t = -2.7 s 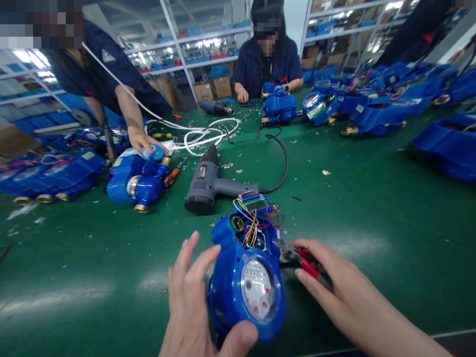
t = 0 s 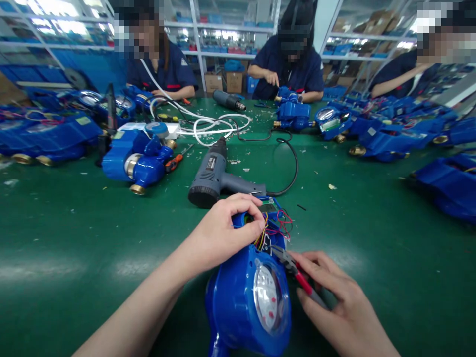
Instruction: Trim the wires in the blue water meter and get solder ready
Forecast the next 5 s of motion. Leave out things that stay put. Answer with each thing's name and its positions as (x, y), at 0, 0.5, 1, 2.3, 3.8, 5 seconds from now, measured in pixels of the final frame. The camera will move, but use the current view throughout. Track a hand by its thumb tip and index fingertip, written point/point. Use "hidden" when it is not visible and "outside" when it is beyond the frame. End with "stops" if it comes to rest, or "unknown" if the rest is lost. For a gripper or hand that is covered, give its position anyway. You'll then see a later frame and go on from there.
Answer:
blue water meter with open wiring: (251, 290) (254, 284) (259, 283) (256, 284) (255, 284) (249, 288)
red-handled wire cutters: (297, 274) (296, 271) (297, 270) (297, 271) (351, 246) (336, 253)
right hand: (303, 282)/(283, 256) (304, 280)/(282, 252) (305, 283)/(278, 255) (302, 280)/(277, 255) (329, 260)/(329, 232) (274, 245)/(270, 246)

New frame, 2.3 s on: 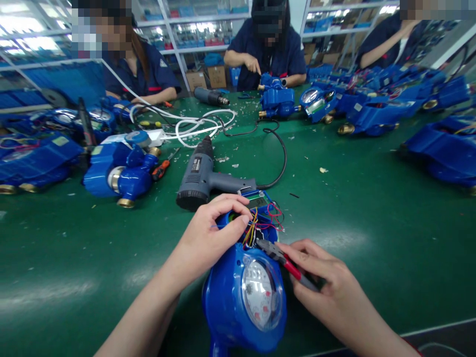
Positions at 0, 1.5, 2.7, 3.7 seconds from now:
blue water meter with open wiring: (246, 283) (244, 281) (261, 283) (259, 282)
red-handled wire cutters: (286, 263) (336, 231) (322, 240) (322, 240)
left hand: (248, 216)/(251, 222) (244, 221)/(251, 225) stops
right hand: (297, 269)/(269, 248) (320, 246)/(318, 218) (265, 239)/(262, 241) (262, 236)/(262, 241)

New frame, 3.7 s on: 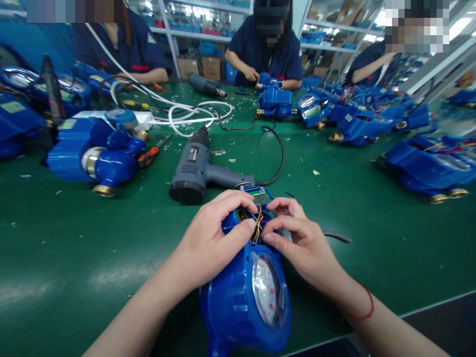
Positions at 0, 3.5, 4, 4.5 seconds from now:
blue water meter with open wiring: (248, 280) (254, 194) stops
spool of solder wire: hidden hidden (209, 86) (351, 216)
round blue flux tin: (121, 118) hidden (205, 57) hidden
left hand: (253, 219)/(257, 216) (147, 126)/(137, 125) (197, 91)/(204, 70) (354, 230)/(353, 201)

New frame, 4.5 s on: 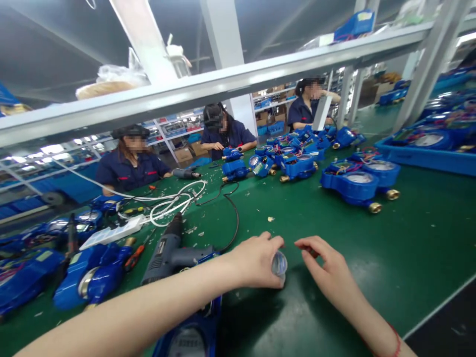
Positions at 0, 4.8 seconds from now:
spool of solder wire: (278, 266) (285, 272)
left hand: (279, 281)/(280, 249) outside
right hand: (304, 248)/(296, 247) (226, 322)/(220, 335)

